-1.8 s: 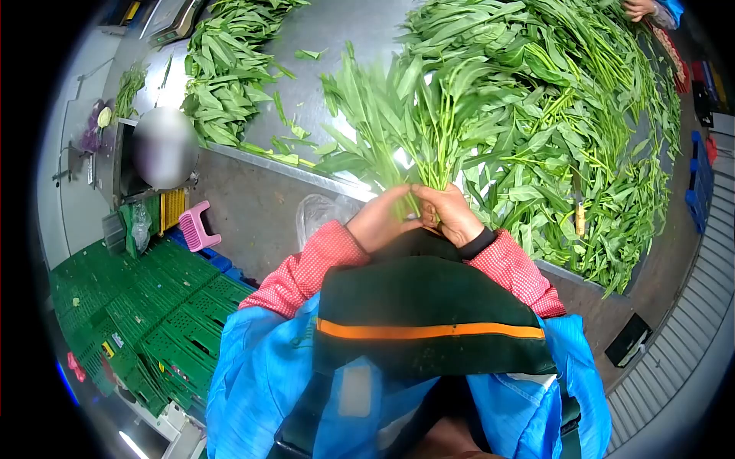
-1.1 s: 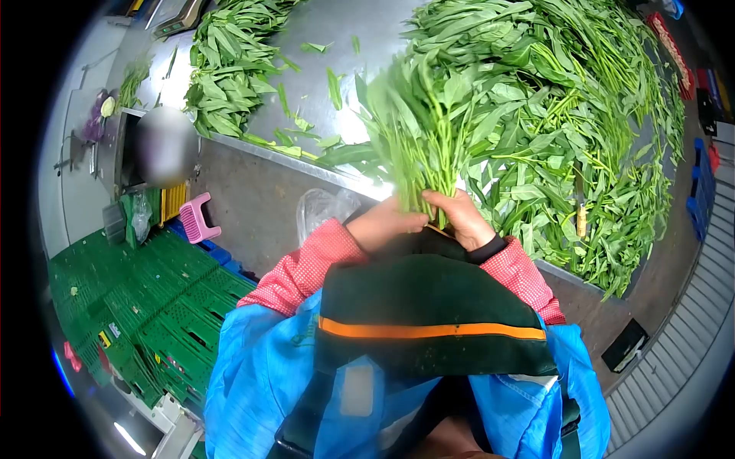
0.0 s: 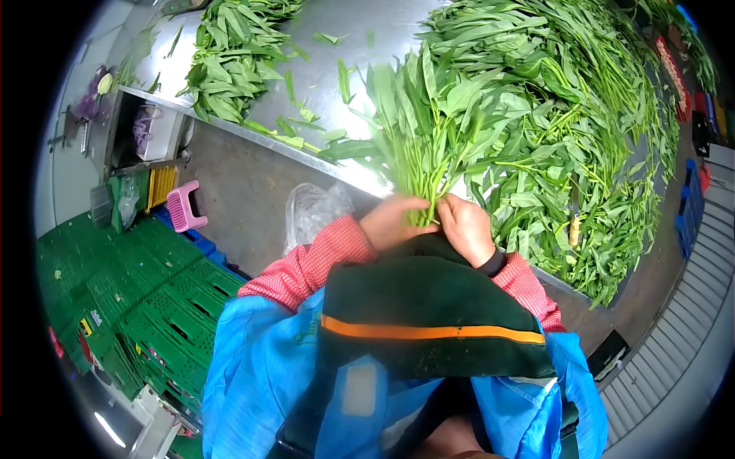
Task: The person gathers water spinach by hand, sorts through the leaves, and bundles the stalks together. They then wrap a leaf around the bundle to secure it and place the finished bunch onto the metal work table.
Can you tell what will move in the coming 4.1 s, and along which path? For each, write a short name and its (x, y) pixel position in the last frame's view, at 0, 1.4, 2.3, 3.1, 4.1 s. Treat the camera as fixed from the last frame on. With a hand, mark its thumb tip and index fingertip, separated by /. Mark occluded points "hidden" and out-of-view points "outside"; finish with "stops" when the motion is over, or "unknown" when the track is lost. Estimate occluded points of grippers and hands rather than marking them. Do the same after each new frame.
left hand: (425, 214)/(433, 200) (427, 207)/(437, 199) (434, 192)/(443, 186) (436, 193)/(442, 192) (436, 188)/(440, 192)
right hand: (441, 203)/(445, 210) (422, 217)/(430, 212) (463, 178)/(466, 169) (458, 191)/(461, 175) (453, 222)/(458, 230)

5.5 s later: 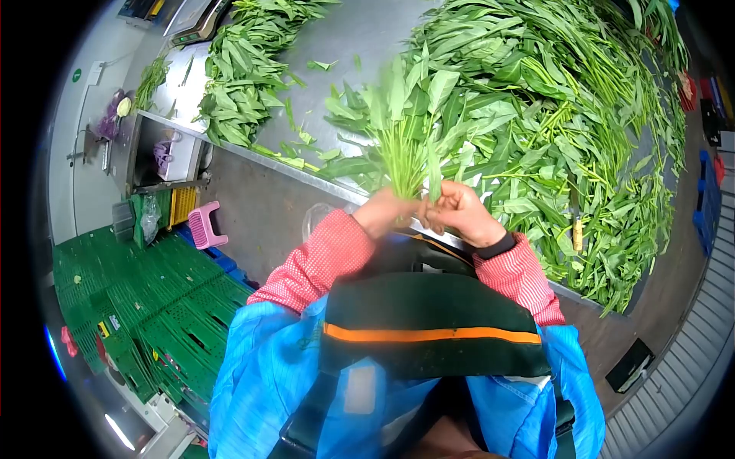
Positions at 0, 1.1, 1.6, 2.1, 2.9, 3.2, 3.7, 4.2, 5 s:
first bunch of water spinach: (402, 140) (402, 106) (465, 157) (354, 109) outside outside stops
second bunch of water spinach: hidden hidden hidden hidden hidden hidden hidden (598, 62) (585, 46)
left hand: (421, 208)/(429, 197) (409, 149)/(411, 158) (396, 212)/(382, 219) (259, 109)/(256, 122) (285, 151)/(291, 138) (273, 133)/(271, 134) (306, 121)/(307, 127) (448, 193)/(439, 188) (469, 195)/(460, 191)
right hand: (426, 214)/(422, 203) (444, 245)/(449, 233) (394, 233)/(360, 164) (322, 98)/(294, 69) outside outside (383, 88)/(391, 67) (601, 95)/(628, 83) (608, 74)/(616, 65)

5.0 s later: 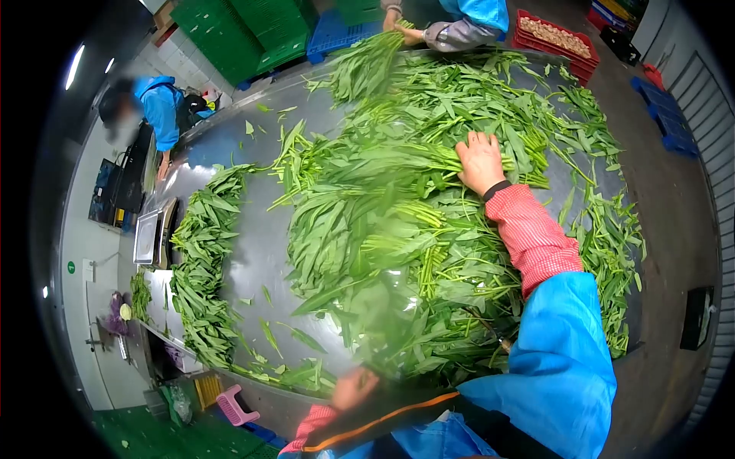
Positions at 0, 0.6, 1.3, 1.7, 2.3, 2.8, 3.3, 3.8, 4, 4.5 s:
second bunch of water spinach: (425, 161) (416, 142) (397, 134) (401, 113) (474, 86) (301, 330) (307, 324) stops
left hand: (376, 378)/(369, 376) (374, 377)/(369, 374) (373, 371)/(367, 368) (373, 369)/(368, 369) (373, 374)/(368, 373) (341, 313)/(352, 307) (360, 345)/(361, 341) (364, 344)/(366, 341) (362, 346)/(365, 343) (361, 351)/(363, 349)
right hand: (464, 168)/(465, 152) (462, 153)/(472, 143) (449, 132)/(446, 130) (446, 97)/(444, 94) (459, 106)/(466, 111) (367, 345)/(353, 316) (458, 119)/(455, 116) (460, 107)/(463, 104) (444, 179)/(443, 170) (436, 202)/(438, 179)

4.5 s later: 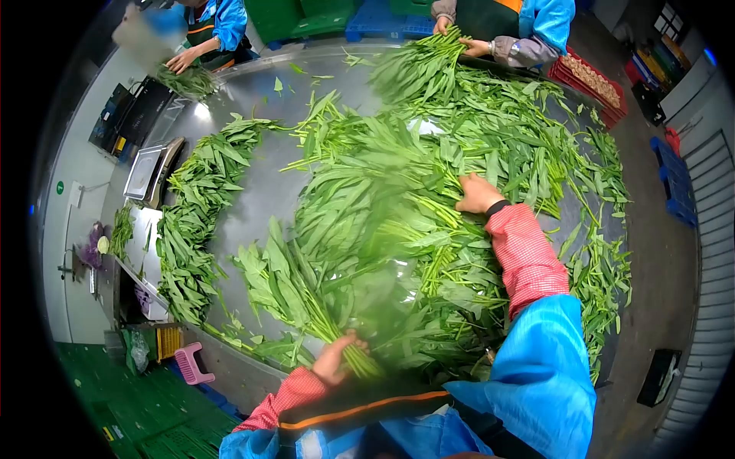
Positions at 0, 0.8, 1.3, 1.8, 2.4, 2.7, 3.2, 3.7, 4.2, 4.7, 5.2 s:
second bunch of water spinach: (302, 301) (292, 306) (278, 310) (306, 313) (306, 313) (302, 311) (282, 313) (292, 314) (289, 349) (341, 349) (349, 359)
curved knife with pale yellow handle: (487, 351) (487, 351) (487, 351) (487, 351) (487, 351) (487, 351) (487, 351) (487, 351) (487, 351) (490, 351) (406, 367)
left hand: (352, 335)/(353, 333) (340, 343)/(346, 340) (318, 346)/(333, 337) (328, 330)/(346, 328) (313, 333)/(327, 335) (315, 333)/(329, 333) (304, 352)/(321, 344) (311, 378)/(315, 371) (318, 369)/(337, 361) (359, 345)/(371, 330) (373, 356)/(387, 340)
right hand: (456, 204)/(462, 183) (514, 125)/(519, 126) (458, 238)/(481, 208) (349, 367)/(338, 344) (527, 258)/(537, 263) (362, 338)/(372, 333) (294, 375)/(311, 341) (323, 354)/(317, 356) (327, 386)/(333, 370) (484, 362)/(491, 356) (403, 372)/(412, 367)

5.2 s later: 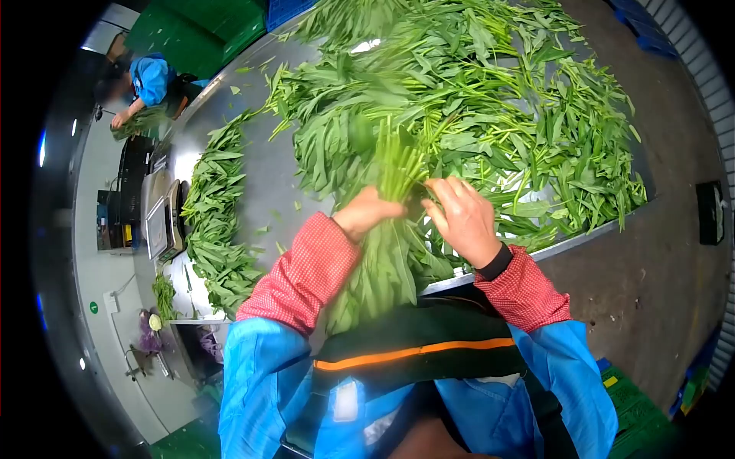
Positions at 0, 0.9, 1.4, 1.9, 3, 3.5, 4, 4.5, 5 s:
second bunch of water spinach: (385, 229) (328, 210) (339, 213) (351, 204) (299, 242) (294, 247) (284, 260) (271, 270) (276, 272)
curved knife with pale yellow handle: (431, 193) (488, 177) (469, 186) stops
left hand: (403, 212)/(410, 195) (331, 174)/(326, 160) (305, 147)/(309, 140) (378, 252)/(369, 221) (305, 274)/(296, 245) (305, 280)/(294, 256) (290, 270)/(295, 249) (285, 274)/(289, 252) (287, 280)/(291, 256)
right hand: (432, 201)/(435, 187) (475, 195)/(487, 171) (343, 237)/(332, 205) (356, 224)/(351, 222) (339, 218)/(352, 188) (324, 211)/(330, 199) (316, 251)/(319, 221) (356, 208)/(351, 184) (347, 160)/(346, 155)

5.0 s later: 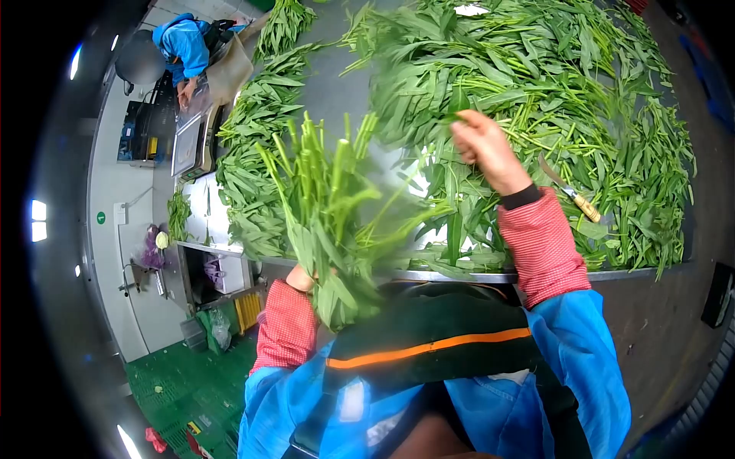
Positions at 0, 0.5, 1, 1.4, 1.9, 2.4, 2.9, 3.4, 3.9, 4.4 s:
second bunch of water spinach: (331, 224) (338, 227) hidden hidden hidden (337, 189) (343, 198) (364, 191) (357, 193) (356, 196)
right hand: (455, 123)/(451, 118) (469, 116)/(466, 120) (489, 125)/(489, 122) (421, 213)/(410, 191) (456, 145)/(449, 153) (437, 142)/(433, 143) (458, 125)/(460, 129) (413, 184)/(399, 166) (444, 168)/(443, 163) (496, 131)/(494, 134)

